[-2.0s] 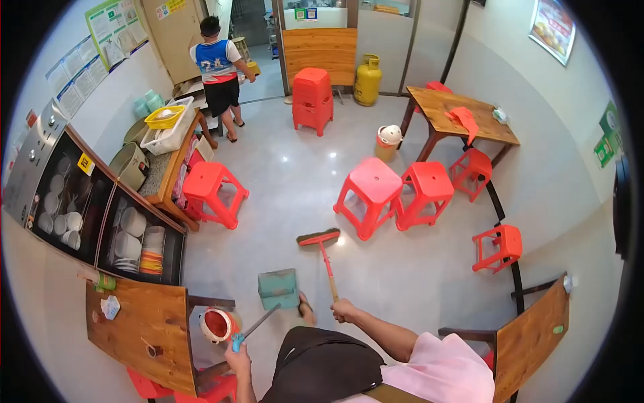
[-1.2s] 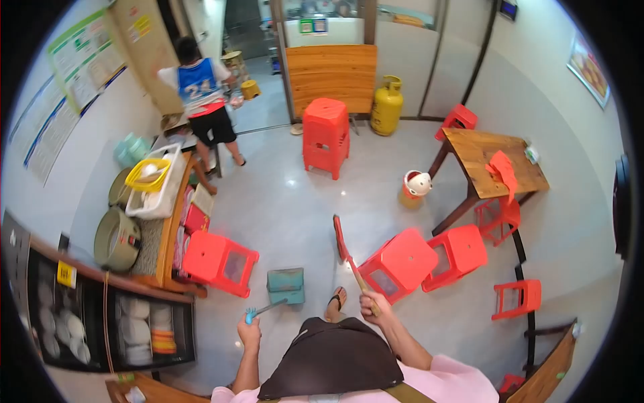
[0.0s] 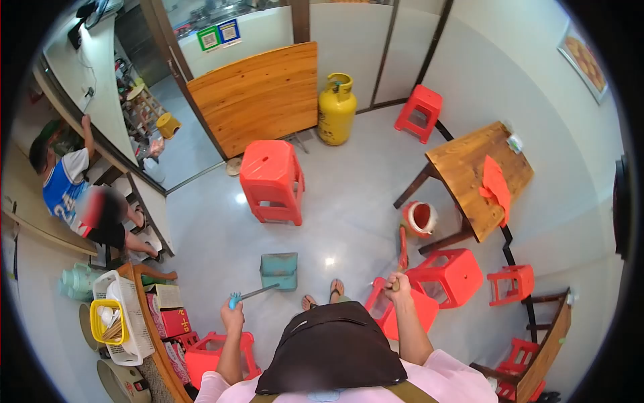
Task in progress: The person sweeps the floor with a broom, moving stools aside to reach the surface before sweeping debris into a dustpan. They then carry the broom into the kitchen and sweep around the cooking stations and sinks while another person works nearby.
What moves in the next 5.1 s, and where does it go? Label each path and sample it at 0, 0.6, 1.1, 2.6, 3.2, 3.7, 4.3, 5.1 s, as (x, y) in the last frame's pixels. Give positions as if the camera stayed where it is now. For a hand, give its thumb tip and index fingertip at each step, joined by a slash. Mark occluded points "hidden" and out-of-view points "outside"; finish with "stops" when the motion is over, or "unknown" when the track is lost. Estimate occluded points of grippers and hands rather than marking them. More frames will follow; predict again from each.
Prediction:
red broom with wooden handle: (404, 252) (351, 216) (310, 208) (299, 206) (226, 160) (170, 149) (168, 127) (171, 103)
teal long-handled dustpan: (278, 274) (231, 239) (197, 239) (193, 209) (166, 188) (142, 184) (136, 158) (139, 123)
left hand: (240, 303)/(238, 300) (205, 277)/(203, 278) (188, 259)/(184, 258) (186, 231)/(183, 232) (156, 213)/(156, 215) (137, 200)/(137, 202) (127, 174)/(127, 176) (126, 137)/(126, 139)
right hand: (393, 272)/(396, 274) (317, 215)/(319, 217) (297, 207)/(298, 209) (298, 200)/(297, 199) (255, 153)/(260, 157) (192, 148)/(194, 147) (167, 143)/(166, 143) (174, 114)/(174, 116)

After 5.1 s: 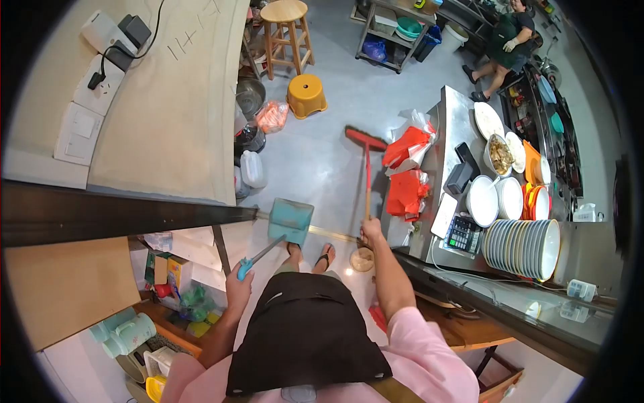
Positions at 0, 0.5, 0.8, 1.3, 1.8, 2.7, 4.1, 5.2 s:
red broom with wooden handle: (367, 173) (331, 217) (323, 216) (271, 205) (287, 205) (299, 232) (310, 110) (331, 91)
teal long-handled dustpan: (289, 224) (262, 218) (248, 225) (238, 242) (234, 242) (238, 239) (267, 192) (281, 137)
left hand: (251, 274)/(246, 263) (232, 249)/(229, 242) (226, 254)/(224, 247) (220, 268)/(217, 262) (221, 269)/(216, 261) (216, 259)/(213, 253) (237, 225)/(234, 226) (241, 181)/(241, 182)
right hand: (363, 223)/(361, 225) (357, 313)/(358, 307) (345, 294)/(344, 291) (313, 265)/(314, 267) (348, 269)/(349, 258) (347, 304)/(346, 299) (371, 104)/(372, 108) (392, 93)/(397, 97)

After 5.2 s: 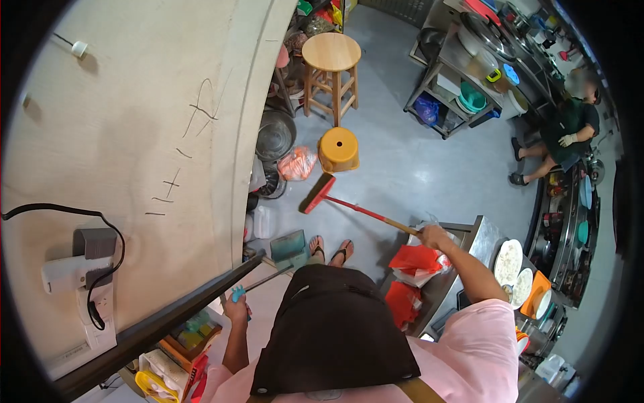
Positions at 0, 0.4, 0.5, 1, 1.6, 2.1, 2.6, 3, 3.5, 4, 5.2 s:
red broom with wooden handle: (355, 208) (386, 208) (369, 212) (419, 211) (387, 263) (423, 214) (412, 186) (403, 134) (395, 163) (389, 155) (429, 91)
teal long-handled dustpan: (289, 252) (284, 251) (284, 252) (288, 249) (297, 234) (309, 220) (311, 223) (308, 227) (320, 242) (320, 258) (308, 253)
small yellow plastic stool: (338, 149) (338, 149) (338, 149) (338, 149) (338, 149) (338, 149) (338, 149) (338, 149) (354, 168) (325, 209) (325, 209)
left hand: (243, 295)/(243, 294) (246, 288)/(247, 286) (247, 286)/(247, 284) (259, 273)/(258, 275) (280, 250)/(278, 244) (280, 247)/(279, 240) (288, 241)/(286, 238) (307, 243)/(304, 241) (309, 267)/(305, 266) (315, 297)/(316, 299) (351, 95)/(353, 104)
right hand: (419, 235)/(423, 236) (453, 242)/(462, 241) (442, 243)/(448, 244) (467, 256)/(468, 260) (380, 330)/(375, 333) (400, 267)/(397, 269) (415, 240)/(413, 245) (435, 186)/(435, 190) (456, 209)/(453, 211) (455, 187)/(454, 185) (484, 138)/(484, 137)

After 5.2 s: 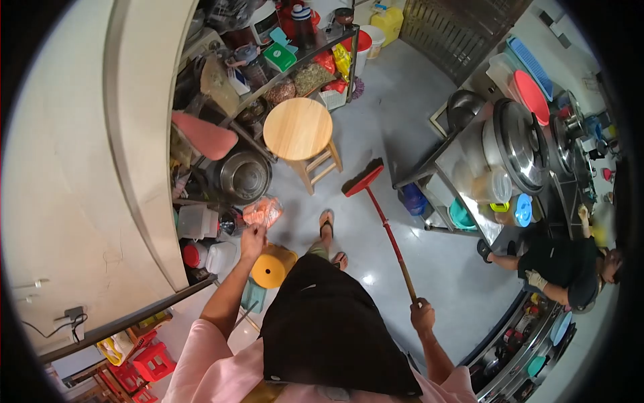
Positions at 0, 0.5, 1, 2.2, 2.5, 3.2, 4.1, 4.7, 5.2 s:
red broom with wooden handle: (384, 222) (395, 155) (385, 105) (346, 144) (365, 183) (300, 183) (353, 161) (405, 253) (394, 188)
tall round wooden stool: (301, 136) (300, 136) (308, 148) (353, 233) (346, 243) (327, 264) (313, 273) (317, 254) (331, 191)
left hand: (264, 227)/(264, 236) (288, 111)/(282, 106) (302, 108)/(292, 112) (330, 214)/(323, 231) (318, 235)/(317, 250) (294, 270)/(298, 282) (278, 278)/(283, 280) (287, 255)/(287, 262) (298, 182)/(298, 190)
right hand: (414, 305)/(417, 302) (412, 239)/(412, 240) (387, 146)/(390, 147) (389, 182)/(389, 182) (433, 212)/(432, 210) (356, 205)/(357, 200) (396, 197)/(394, 205) (460, 298)/(461, 304) (437, 265)/(433, 271)

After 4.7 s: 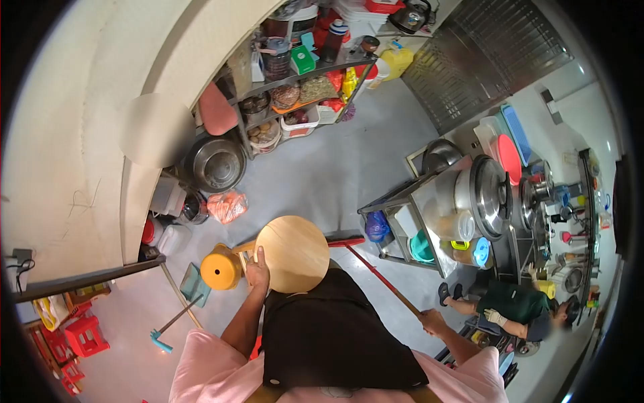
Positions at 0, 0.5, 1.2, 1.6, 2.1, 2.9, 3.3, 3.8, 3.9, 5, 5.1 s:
red broom with wooden handle: (372, 269) (376, 207) (432, 135) (421, 117) (426, 124) (451, 92) (444, 100) (417, 110) (416, 112) (401, 141) (404, 139)
tall round wooden stool: (290, 254) (316, 197) (292, 145) (292, 153) stops
left hand: (262, 248)/(257, 256) (293, 179)/(286, 188) (281, 137)/(277, 153) (323, 128)/(309, 126) (367, 90)/(363, 91) (397, 68)/(392, 70) (410, 73)/(405, 75) (401, 89)/(399, 91) (400, 89)/(399, 91) (394, 101)/(392, 104) (396, 103)/(394, 106)
right hand: (419, 315)/(419, 322) (404, 282)/(400, 287) (441, 181)/(439, 188) (431, 158)/(428, 163) (452, 160)/(450, 165) (443, 101)/(441, 102) (442, 120)/(441, 123) (427, 135)/(427, 139) (427, 134)/(427, 138) (388, 147)/(380, 153) (389, 145)/(383, 151)

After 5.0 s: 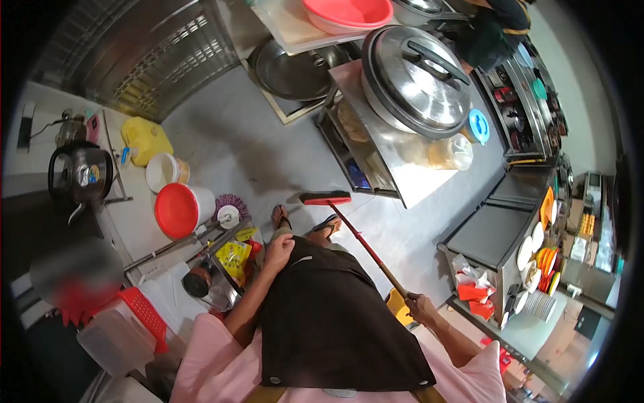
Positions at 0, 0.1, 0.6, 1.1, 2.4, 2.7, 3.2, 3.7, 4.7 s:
red broom with wooden handle: (357, 235) (354, 231) (370, 241) (395, 258) (445, 251) (436, 263) (470, 258) (471, 258) (494, 241)
left hand: (293, 242)/(291, 237) (294, 238)/(293, 234) (274, 235)/(273, 230) (302, 236)/(300, 231) (369, 208)/(366, 204) (357, 205)/(352, 201) (400, 228)/(395, 221) (434, 241)/(428, 238) (440, 213)/(432, 207)
right hand: (407, 299)/(406, 298) (405, 297)/(405, 296) (416, 299)/(417, 297) (390, 336)/(391, 334) (411, 313)/(409, 313) (410, 316)/(405, 319) (454, 316)/(453, 314) (444, 293)/(441, 292) (479, 263)/(474, 260)

